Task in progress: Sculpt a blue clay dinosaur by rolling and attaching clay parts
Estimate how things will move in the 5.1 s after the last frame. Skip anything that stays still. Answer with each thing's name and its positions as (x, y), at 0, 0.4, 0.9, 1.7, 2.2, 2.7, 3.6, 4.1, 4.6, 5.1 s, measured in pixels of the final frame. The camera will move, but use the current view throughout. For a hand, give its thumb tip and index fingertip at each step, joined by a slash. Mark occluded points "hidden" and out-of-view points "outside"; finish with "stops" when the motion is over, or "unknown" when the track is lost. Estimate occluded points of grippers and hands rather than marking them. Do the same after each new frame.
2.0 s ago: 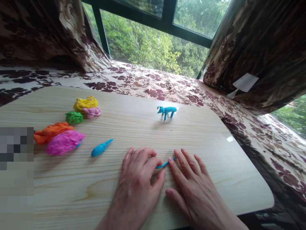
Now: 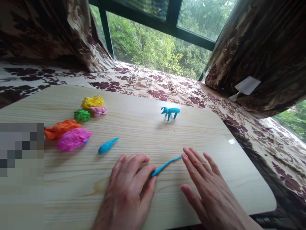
thin blue clay strand: (166, 164) (166, 169) (160, 168) (149, 162) (147, 164) (148, 163) (162, 165) (160, 154) (157, 162) (157, 163)
left hand: (150, 177)/(157, 170) (149, 177)/(156, 171) (148, 180)/(157, 166) (138, 179)/(146, 158) (133, 181)/(146, 157) (131, 181)/(142, 157) (125, 182)/(134, 156) stops
right hand: (184, 186)/(181, 158) (167, 201)/(163, 170) (165, 205)/(162, 170) (154, 190)/(151, 162) (152, 189)/(149, 160) (151, 181)/(148, 157) (145, 210)/(141, 175) (143, 193)/(138, 166) (141, 199)/(134, 172) (138, 208)/(133, 174)

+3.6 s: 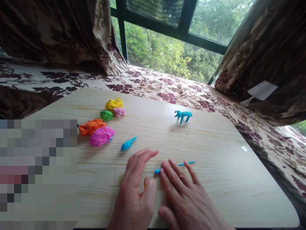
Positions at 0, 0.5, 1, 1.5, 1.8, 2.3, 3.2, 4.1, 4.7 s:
thin blue clay strand: (179, 165) (178, 154) (174, 162) (174, 163) (171, 157) (171, 162) (168, 157) (175, 162) (171, 171)
left hand: (148, 177)/(156, 154) (148, 177)/(155, 154) (148, 178)/(154, 155) (148, 178)/(156, 156) (146, 179)/(154, 156) (146, 177)/(153, 155) (146, 174)/(153, 154) (160, 168)/(163, 164) (158, 178)/(159, 173)
right hand: (164, 206)/(160, 173) (163, 189)/(157, 164) (161, 195)/(154, 169) (159, 202)/(153, 171) (161, 174)/(156, 153) (158, 191)/(151, 168) (177, 173)/(175, 152) (197, 187)/(191, 160) (181, 208)/(179, 171)

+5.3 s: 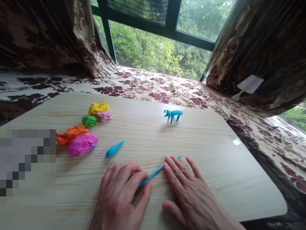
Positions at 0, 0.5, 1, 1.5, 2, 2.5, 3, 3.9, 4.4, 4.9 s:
thin blue clay strand: (158, 171) (159, 176) (159, 177) (158, 175) (160, 178) (162, 177) (161, 176) (160, 177) (159, 177) (159, 182)
left hand: (148, 184)/(150, 180) (147, 184)/(150, 181) (146, 184)/(149, 184) (146, 185)/(148, 185) (146, 186)/(149, 186) (147, 186)/(149, 186) (148, 185)/(150, 185) (147, 186)/(149, 185) (147, 186)/(150, 185) (144, 188)/(147, 186)
right hand: (171, 205)/(166, 170) (172, 215)/(167, 176) (184, 190)/(178, 161) (177, 199)/(171, 168) (180, 197)/(173, 166) (179, 207)/(171, 175) (185, 197)/(177, 168) (177, 197)/(171, 167) (173, 195)/(168, 165) (169, 201)/(164, 167)

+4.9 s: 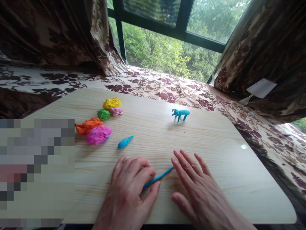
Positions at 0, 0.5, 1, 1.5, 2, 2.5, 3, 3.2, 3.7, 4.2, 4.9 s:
thin blue clay strand: (165, 174) (159, 176) (163, 178) (156, 183) (154, 181) (156, 185) (149, 184) (148, 185) (152, 187) (156, 176) (153, 178)
left hand: (152, 179)/(154, 177) (145, 184)/(148, 185) (145, 181)/(147, 186) (146, 184)/(148, 187) (138, 189)/(142, 192) (138, 189)/(141, 190) (141, 191)/(144, 185) (140, 191)/(142, 189) (140, 191)/(142, 187) (140, 188)/(142, 189) (137, 189)/(141, 190)
right hand: (174, 193)/(170, 161) (164, 216)/(160, 176) (164, 225)/(160, 182) (158, 227)/(155, 183) (159, 217)/(154, 184) (156, 221)/(151, 188) (152, 229)/(149, 183) (153, 221)/(149, 184) (161, 209)/(150, 189) (165, 220)/(162, 173) (162, 211)/(156, 174)

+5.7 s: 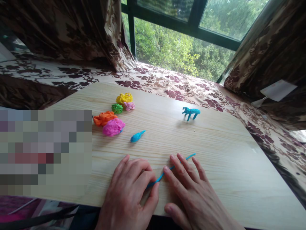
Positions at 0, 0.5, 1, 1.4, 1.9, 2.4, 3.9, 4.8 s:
thin blue clay strand: (171, 169) (172, 170) (170, 168) (171, 169) (172, 169) (172, 170) (231, 108) (209, 119)
left hand: (152, 181)/(156, 182) (152, 181)/(156, 182) (153, 181)/(156, 181) (152, 181)/(156, 181) (153, 180)/(156, 180) (149, 186)/(153, 180) (209, 109)/(204, 105) (197, 114)/(199, 110)
right hand: (172, 206)/(166, 173) (172, 208)/(167, 174) (187, 192)/(184, 161) (181, 206)/(177, 170) (184, 208)/(180, 169) (199, 175)/(194, 153) (230, 111)/(225, 109) (205, 119)/(200, 117)

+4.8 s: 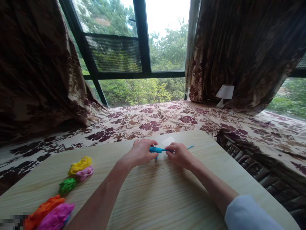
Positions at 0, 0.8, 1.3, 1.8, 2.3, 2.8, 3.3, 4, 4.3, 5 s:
blue clay dinosaur figure: (154, 150) (154, 149) (154, 150) (153, 149) (157, 150) (141, 149) (140, 149) (154, 150) (156, 149) (157, 149)
short blue clay strip: hidden hidden hidden hidden hidden hidden (195, 152) (154, 183) stops
left hand: (156, 153)/(159, 146) (158, 152)/(160, 150) (159, 151)/(161, 151) (157, 153)/(158, 148) (161, 149)/(163, 147) (164, 151)/(165, 153) (164, 151)/(164, 152) (156, 152)/(157, 149) (158, 152)/(159, 150) (161, 152)/(162, 152)
right hand: (167, 152)/(163, 152) (163, 151)/(161, 150) (162, 151)/(160, 151) (182, 141)/(179, 142) (181, 157)/(177, 156) (180, 152)/(178, 153) (185, 141)/(184, 143) (170, 147)/(166, 147) (166, 154)/(163, 150) (167, 151)/(165, 149)

